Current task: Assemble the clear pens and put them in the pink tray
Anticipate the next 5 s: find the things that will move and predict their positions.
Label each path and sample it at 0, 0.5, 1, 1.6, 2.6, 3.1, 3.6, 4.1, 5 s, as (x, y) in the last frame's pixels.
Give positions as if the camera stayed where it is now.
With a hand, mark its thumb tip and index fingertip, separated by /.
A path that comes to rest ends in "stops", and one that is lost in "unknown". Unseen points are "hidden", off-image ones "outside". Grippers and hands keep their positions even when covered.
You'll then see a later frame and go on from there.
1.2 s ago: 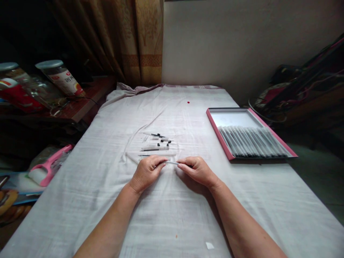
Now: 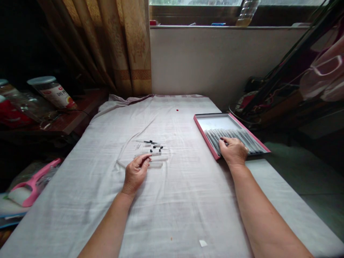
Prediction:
clear pen barrel: (145, 156) (145, 156) (145, 156) (148, 156) (161, 154) (165, 157) (166, 157) (166, 159) (148, 148)
black ink refill: (150, 143) (150, 143) (149, 143) (175, 134) (197, 145) (198, 145) (197, 145) (188, 147) hidden
left hand: (148, 160)/(151, 155) (123, 154)/(121, 148) (141, 154)/(139, 145) (144, 159)/(146, 154) (151, 161)/(155, 156) (155, 164)/(159, 159) (156, 164)/(159, 160) (157, 167)/(163, 160) (144, 157)/(147, 151)
right hand: (221, 141)/(221, 139) (182, 139)/(180, 138) (155, 144)/(155, 144) (174, 144)/(174, 144) (185, 148)/(188, 147) (186, 149)/(188, 148) (185, 149)/(186, 148) (177, 153)/(176, 152) (162, 150)/(159, 151)

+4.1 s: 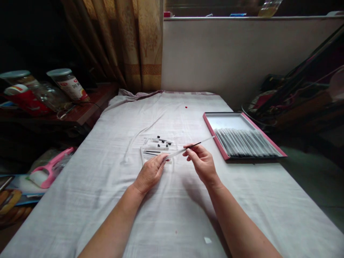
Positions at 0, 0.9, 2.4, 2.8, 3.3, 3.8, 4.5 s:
clear pen barrel: (174, 154) (157, 142) (175, 153) (174, 153) (174, 155) stops
black pen end plug: (167, 145) (166, 147) (188, 149) (186, 151) (185, 153) (185, 155) hidden
left hand: (164, 162)/(170, 156) (151, 151)/(154, 145) (163, 161)/(168, 154) stops
right hand: (186, 149)/(185, 148) (169, 146)/(166, 146) (189, 148)/(187, 149) (186, 150)/(185, 150) (186, 154)/(185, 152) (185, 155)/(184, 158) (185, 155)/(185, 162)

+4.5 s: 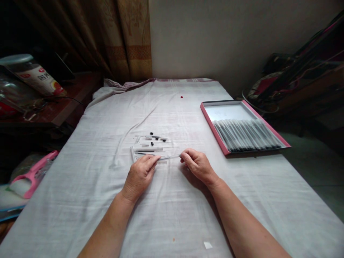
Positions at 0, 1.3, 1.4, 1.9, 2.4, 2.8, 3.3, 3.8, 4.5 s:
clear pen barrel: (169, 157) (168, 158) (168, 158) (168, 163) (177, 147) (176, 148) (177, 149) (173, 156) (170, 160)
clear pen cap: (137, 140) (137, 140) (137, 140) (137, 140) (137, 140) (140, 141) (137, 141) (151, 153) (153, 159)
left hand: (154, 164)/(162, 157) (154, 163)/(161, 157) (154, 164)/(162, 157) (160, 166)/(166, 161) (134, 150)/(138, 147) (145, 144)/(146, 143) (142, 142)/(142, 134) (153, 153)/(149, 151) (162, 159)/(158, 157)
right hand: (181, 154)/(182, 161) (181, 157)/(179, 155) (181, 157)/(180, 156) (173, 166)/(169, 159) (185, 153)/(181, 149) (184, 153)/(180, 150) (185, 153)/(181, 150) (182, 160)/(177, 160) (180, 163)/(176, 162)

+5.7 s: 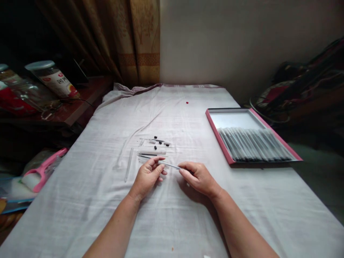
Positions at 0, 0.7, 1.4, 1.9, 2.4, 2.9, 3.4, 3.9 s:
clear pen barrel: (171, 166) (255, 144) hidden hidden hidden hidden hidden hidden
black ink refill: hidden hidden (149, 156) (149, 156) (158, 156) (160, 153) (173, 150) (172, 153)
left hand: (167, 164)/(165, 159) (167, 166)/(165, 159) (126, 152)/(134, 156) (113, 150)/(123, 154) (150, 162)/(152, 156) (144, 158)/(146, 152) stops
right hand: (180, 170)/(175, 172) (251, 143)/(248, 142) (190, 149)/(185, 146) (166, 153)/(166, 152) (163, 159)/(161, 160) (169, 155)/(168, 156) (190, 153)/(190, 151) (189, 154)/(189, 152)

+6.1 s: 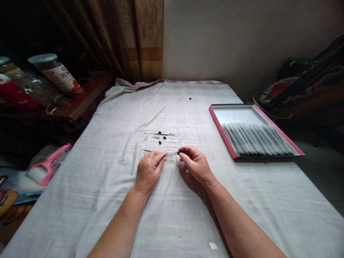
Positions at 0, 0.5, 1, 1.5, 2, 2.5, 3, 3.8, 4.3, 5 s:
clear pen barrel: (169, 154) (169, 156) (170, 157) (170, 157) (173, 153) (174, 153) (174, 155) (173, 154) (172, 157) (180, 145)
black pen end plug: (178, 153) (178, 155) (178, 156) (179, 156) (188, 150) (191, 148) hidden hidden hidden hidden
left hand: (164, 158)/(168, 153) (165, 160)/(168, 155) (165, 160)/(169, 155) (165, 160)/(168, 155) (161, 157)/(162, 157) (159, 156)/(160, 158) (160, 159)/(161, 158) (160, 154)/(160, 160) (165, 158)/(165, 155) (147, 137)/(145, 137)
right hand: (179, 154)/(178, 152) (180, 156)/(177, 157) (180, 157)/(179, 161) (180, 157)/(178, 158) (188, 152)/(186, 151) (189, 151)/(187, 149) (189, 150)/(189, 159) (188, 149)/(188, 159) (181, 159)/(179, 156) (189, 149)/(185, 150)

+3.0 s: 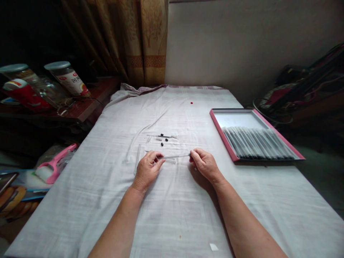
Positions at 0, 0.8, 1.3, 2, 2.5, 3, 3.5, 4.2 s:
clear pen barrel: (176, 156) (175, 155) (174, 158) (182, 147) (182, 149) (179, 152) (180, 153) (175, 156)
clear pen cap: (148, 140) (148, 140) (148, 140) (148, 138) (164, 146) (164, 149) (161, 151) (162, 154)
left hand: (163, 159)/(164, 159) (163, 155)/(162, 161) (167, 158)/(168, 156) (150, 139)/(148, 139) (166, 150)/(165, 144) (165, 153)/(166, 148) (162, 148)/(158, 148) (165, 150)/(162, 151)
right hand: (190, 151)/(191, 161) (190, 151)/(190, 160) (183, 160)/(180, 158) (191, 150)/(187, 152) (192, 151)/(187, 153) (189, 154)/(185, 155) (189, 155)/(185, 156) (184, 159)/(180, 160)

